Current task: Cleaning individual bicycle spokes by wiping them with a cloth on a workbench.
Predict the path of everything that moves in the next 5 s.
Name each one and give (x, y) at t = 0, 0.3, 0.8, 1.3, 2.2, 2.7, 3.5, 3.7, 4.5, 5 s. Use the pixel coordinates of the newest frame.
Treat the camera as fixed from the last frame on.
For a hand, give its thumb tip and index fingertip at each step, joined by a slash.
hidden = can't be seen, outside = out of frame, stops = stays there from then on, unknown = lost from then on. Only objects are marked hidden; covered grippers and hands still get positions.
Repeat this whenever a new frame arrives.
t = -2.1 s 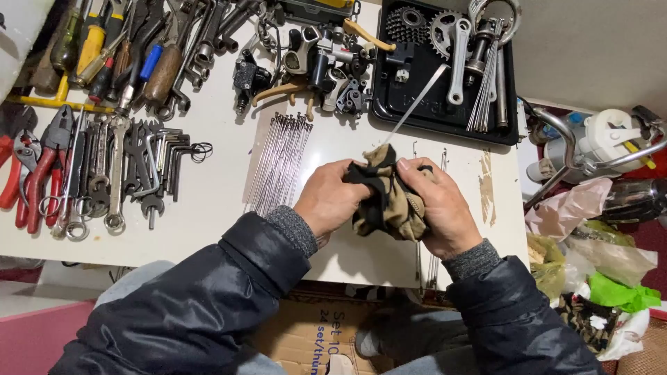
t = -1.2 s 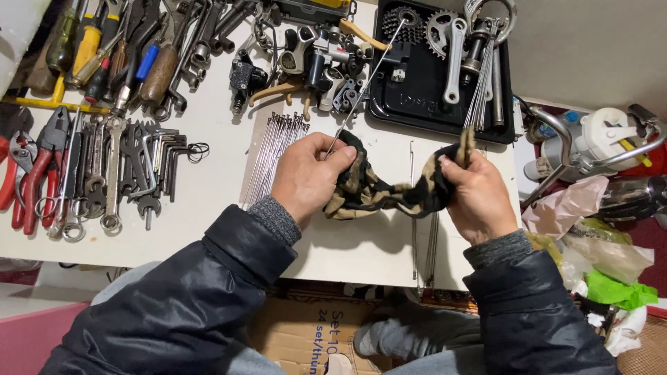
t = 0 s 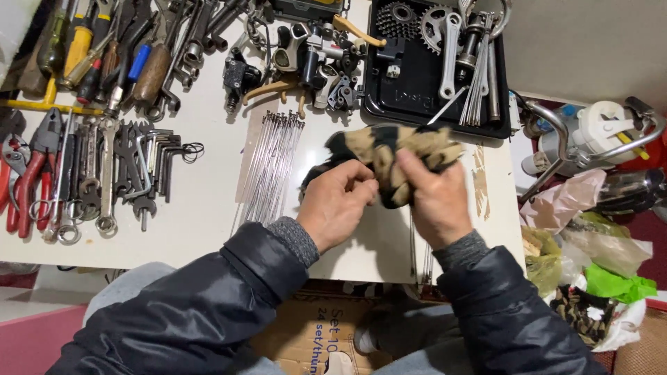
black and tan camouflage cloth: (388, 161) (436, 131) (424, 153) (428, 156) (410, 164) (464, 135) (465, 139) (427, 154) (433, 160) (468, 137)
silver bicycle spoke: (412, 141) (426, 159) (403, 184) (420, 166) (440, 130) (438, 171) (437, 174) (434, 154) (430, 160) (442, 173)
left hand: (372, 183)/(377, 185) (378, 200)/(389, 203) (382, 207)/(392, 206) (377, 222)/(375, 214) (379, 198)/(375, 192) (383, 226)/(382, 235) (377, 228)/(381, 230) (376, 209)/(385, 212) (381, 214)/(378, 207) (381, 232)/(383, 231)
right hand: (390, 143)/(395, 141) (471, 111)/(467, 106) (449, 129)/(446, 119) (446, 131)/(442, 124) (422, 140)/(411, 129) (493, 114)/(481, 100) (487, 113)/(477, 103) (452, 132)/(436, 119) (453, 135)/(443, 127) (499, 110)/(487, 103)

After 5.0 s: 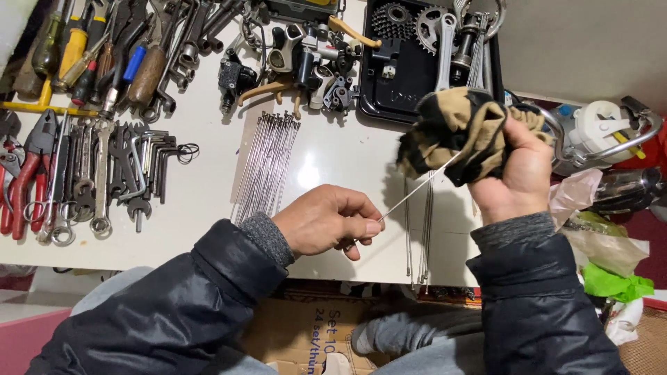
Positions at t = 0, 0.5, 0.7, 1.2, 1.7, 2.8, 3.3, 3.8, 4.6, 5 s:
black and tan camouflage cloth: (464, 135) (403, 171) (416, 162) (455, 134) (409, 166) (458, 144) (430, 154) (441, 149) (454, 145) (406, 174)
silver bicycle spoke: (438, 172) (429, 140) (426, 155) (435, 167) (430, 137) (430, 186) (419, 171) (425, 168) (428, 166) (427, 140)
left hand: (378, 230)/(380, 230) (376, 212)/(371, 205) (374, 216)/(371, 210) (373, 216)/(378, 218) (372, 204)/(380, 208) (372, 238)/(375, 242) (373, 218)/(380, 224) (367, 207)/(375, 216) (374, 219)/(368, 213) (374, 210)/(376, 207)
right hand: (494, 109)/(482, 102) (421, 147)/(405, 138) (440, 136)/(427, 130) (495, 113)/(488, 102) (426, 139)/(410, 132) (487, 129)/(481, 120) (454, 131)/(444, 123) (466, 132)/(461, 119) (475, 120)/(475, 114) (410, 149)/(412, 142)

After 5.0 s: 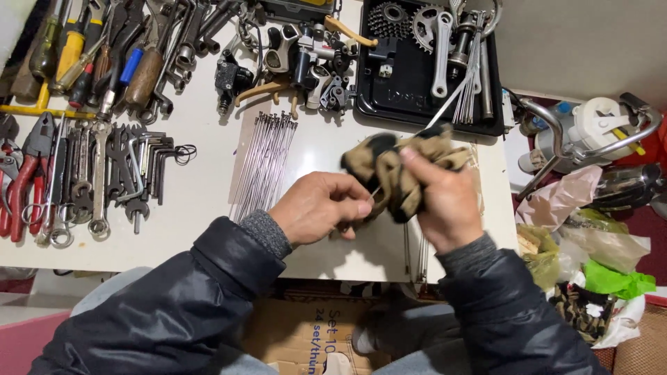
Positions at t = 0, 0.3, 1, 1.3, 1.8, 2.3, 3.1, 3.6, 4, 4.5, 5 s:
black and tan camouflage cloth: (401, 172) (462, 136) (468, 137) (391, 179) (339, 224) (341, 209) (339, 221) (348, 223) (357, 225) stops
silver bicycle spoke: (422, 138) (422, 173) (420, 174) (403, 133) (335, 153) (330, 145) (311, 152) (283, 147) (278, 130) (329, 187) (307, 220)
left hand: (370, 208)/(372, 206) (363, 226)/(370, 231) (368, 233)/(359, 231) (371, 210)/(365, 205) (361, 154)/(364, 150) (355, 155)/(358, 145) (295, 87)/(298, 87) (289, 167)/(278, 163) (285, 140)/(278, 141) (338, 174)/(342, 179) (312, 204)/(302, 210)
right hand: (406, 147)/(407, 140) (489, 109)/(492, 106) (491, 109)/(493, 106) (374, 159)/(379, 159) (324, 219)/(334, 208) (336, 191)/(349, 185) (340, 216)/(347, 203) (380, 175)/(390, 163) (400, 201)/(410, 193) (403, 200)/(413, 192) (416, 212)/(421, 209)

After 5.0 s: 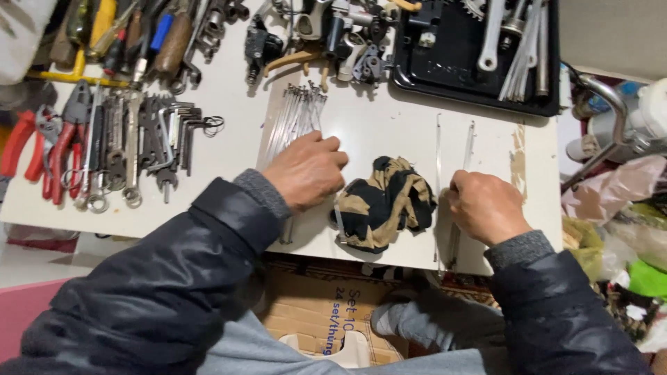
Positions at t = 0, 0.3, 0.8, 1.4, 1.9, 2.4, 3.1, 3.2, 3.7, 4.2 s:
black and tan camouflage cloth: (384, 204) (384, 204) (384, 204) (384, 204) (384, 204) (381, 202) (412, 167) (408, 160) (456, 145) (430, 169)
silver bicycle spoke: (336, 198) (319, 168) (320, 153) stops
silver bicycle spoke: hidden hidden (439, 191) (472, 149) (415, 149) (406, 126) (417, 58) (402, 58) (374, 50) (471, 107)
left hand: (338, 182)/(328, 188) (314, 179)/(306, 184) (296, 175)/(300, 182) (398, 173)/(401, 169) (399, 161)/(409, 156) (393, 144)/(401, 145) (406, 131)/(408, 130) (407, 115)/(398, 114) (363, 115)/(366, 123) (407, 157)/(403, 157)
right hand: (450, 196)/(456, 193) (440, 192)/(451, 194) (440, 195)/(444, 199) (469, 135)/(482, 128) (430, 133)/(427, 147) (396, 207)/(397, 188) (439, 190)/(443, 153) (450, 185)/(443, 165) (542, 118)/(528, 106) (429, 164)/(429, 149)

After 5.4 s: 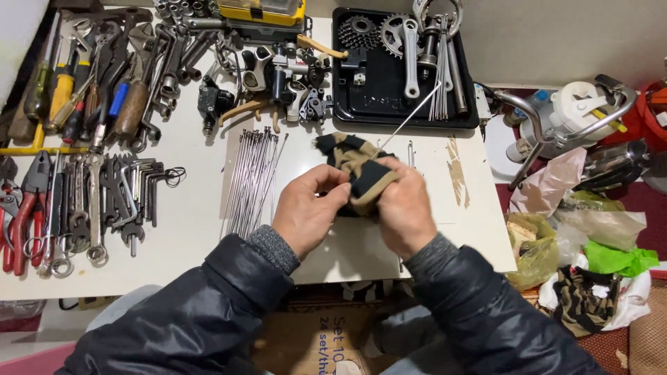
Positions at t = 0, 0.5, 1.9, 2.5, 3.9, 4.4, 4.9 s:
black and tan camouflage cloth: (360, 172) (393, 161) (372, 171) (394, 154) (378, 168) (377, 172) (376, 175)
silver bicycle spoke: (394, 135) (395, 159) (386, 150) (389, 162) (368, 167) (358, 155) (356, 170)
left hand: (349, 185)/(350, 182) (349, 203)/(358, 208) (339, 200)/(346, 198) (338, 214)/(346, 212) (320, 211)/(333, 214) (308, 210)/(315, 205) (295, 211)/(305, 205)
right hand: (365, 176)/(356, 168) (419, 141)/(409, 136) (384, 142)/(376, 144) (435, 117)/(427, 119) (402, 140)/(404, 134) (408, 142)/(407, 136) (412, 142)/(404, 133)

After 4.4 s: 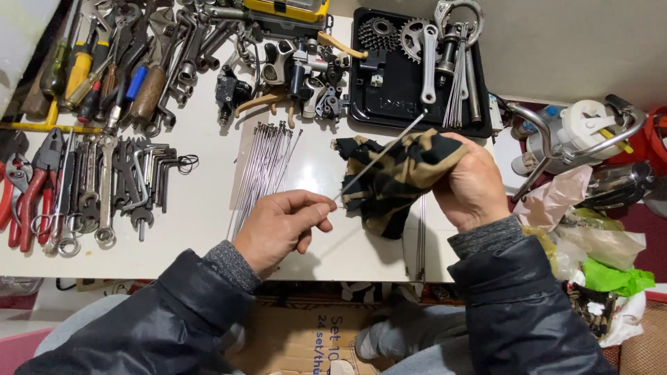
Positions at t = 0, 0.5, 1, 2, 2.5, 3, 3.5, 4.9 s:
black and tan camouflage cloth: (396, 175) (395, 178) (398, 189) (410, 171) (377, 183) (402, 169) (409, 167) (363, 187)
silver bicycle spoke: (379, 157) (377, 172) (383, 172) (375, 161) (379, 152) (376, 201) (389, 205) (379, 191)
left hand: (326, 208)/(332, 204) (313, 208)/(323, 203) (320, 210)/(329, 204) (307, 181)/(317, 183) (335, 178)/(343, 175) (369, 207)/(379, 205) (381, 210)/(389, 206) (390, 190)/(369, 212)
right hand: (430, 147)/(430, 142) (435, 148)/(427, 139) (431, 150)/(425, 138) (436, 145)/(424, 138) (426, 143)/(411, 146) (445, 131)/(431, 130) (461, 133)/(449, 124) (363, 209)/(377, 184)

